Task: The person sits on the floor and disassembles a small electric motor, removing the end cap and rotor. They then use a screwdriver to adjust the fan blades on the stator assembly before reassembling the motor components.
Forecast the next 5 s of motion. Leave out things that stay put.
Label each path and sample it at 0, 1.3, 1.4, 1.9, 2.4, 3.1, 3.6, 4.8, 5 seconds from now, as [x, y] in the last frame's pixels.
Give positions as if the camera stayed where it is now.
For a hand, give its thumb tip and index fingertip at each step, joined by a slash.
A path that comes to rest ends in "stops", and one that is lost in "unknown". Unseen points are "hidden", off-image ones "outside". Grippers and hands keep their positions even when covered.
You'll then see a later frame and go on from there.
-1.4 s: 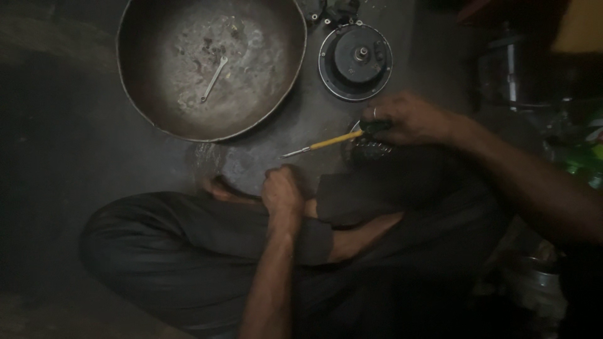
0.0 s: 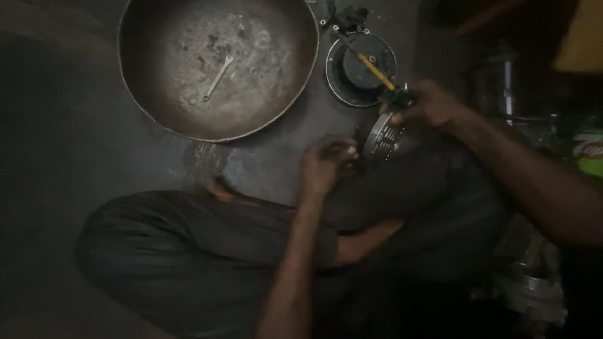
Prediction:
yellow screwdriver with green handle: [377, 73] [376, 71] [377, 71] [359, 62] [376, 95] [402, 149] [407, 148] [412, 131] [418, 129]
round motor unit with chrome grille: [380, 141] [377, 140] [378, 140] [368, 137] [358, 138] [352, 138] [350, 140] [355, 141] [357, 139]
left hand: [352, 150]/[352, 143] [356, 148]/[358, 141] [357, 150]/[358, 142] [356, 149]/[343, 135] [346, 138]/[333, 130] [344, 136]/[331, 129] [343, 137]/[331, 131] [347, 137]/[334, 131] [347, 137]/[335, 129]
right hand: [392, 122]/[385, 109] [388, 120]/[381, 109] [388, 119]/[381, 107] [368, 111]/[363, 101] [390, 137]/[398, 103] [430, 172]/[423, 147] [435, 170]/[427, 140] [481, 147]/[442, 128] [456, 144]/[443, 122]

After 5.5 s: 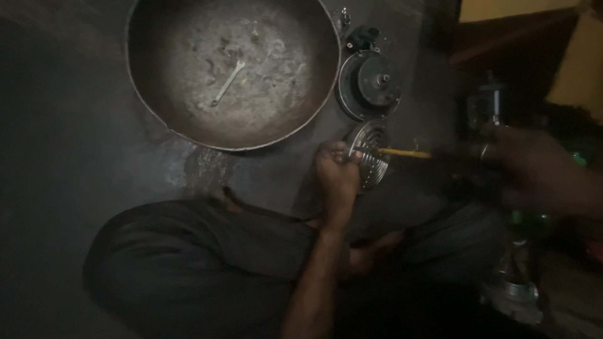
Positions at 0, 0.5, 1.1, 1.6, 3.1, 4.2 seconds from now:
yellow screwdriver with green handle: [424, 154] [432, 156] [431, 156] [431, 168] [403, 125] [419, 131]
round motor unit with chrome grille: [367, 156] [368, 156] [372, 155] [376, 154] [347, 152] [348, 153]
left hand: [358, 154]/[345, 146] [358, 154]/[345, 146] [360, 156]/[348, 149] [364, 162]/[354, 155] [328, 165]/[312, 159] [326, 167]/[315, 160]
right hand: [475, 178]/[457, 143] [472, 180]/[475, 121] [488, 182]/[469, 140] [481, 185]/[454, 156] [433, 114]/[470, 53] [432, 131]/[449, 79]

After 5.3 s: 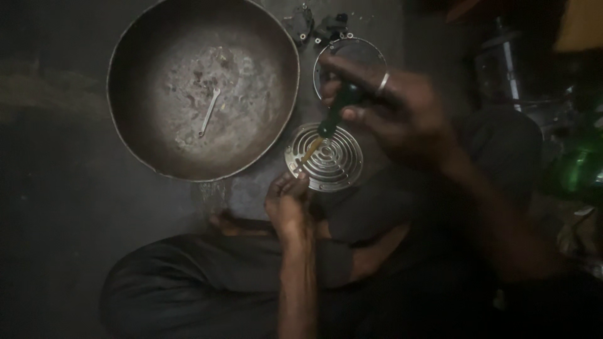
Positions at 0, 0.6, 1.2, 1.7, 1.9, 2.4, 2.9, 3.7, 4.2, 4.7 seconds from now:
yellow screwdriver with green handle: [324, 134] [377, 104] [439, 103] [399, 130] [391, 137] [460, 106] [377, 117] [375, 122] [337, 145] [304, 130]
round motor unit with chrome grille: [324, 157] [333, 159] [324, 166] [321, 174] [327, 175] [299, 194] [276, 218] [312, 195] [320, 182] [326, 178]
left hand: [304, 178]/[292, 173] [323, 179]/[308, 175] [301, 145]/[296, 144] [294, 163]/[291, 158] [302, 164]/[297, 156] [277, 185]/[256, 180] [248, 207]/[238, 191] [286, 169]/[291, 165] [276, 142]/[303, 150] [282, 141]/[302, 143]
right hand: [331, 119]/[328, 67] [411, 82]/[426, 25] [476, 96]/[505, 45] [427, 174]/[443, 124] [409, 188]/[419, 137] [434, 105]/[446, 83] [345, 153]/[331, 154] [346, 162]/[332, 159] [325, 160]/[317, 154] [301, 151]/[295, 147]

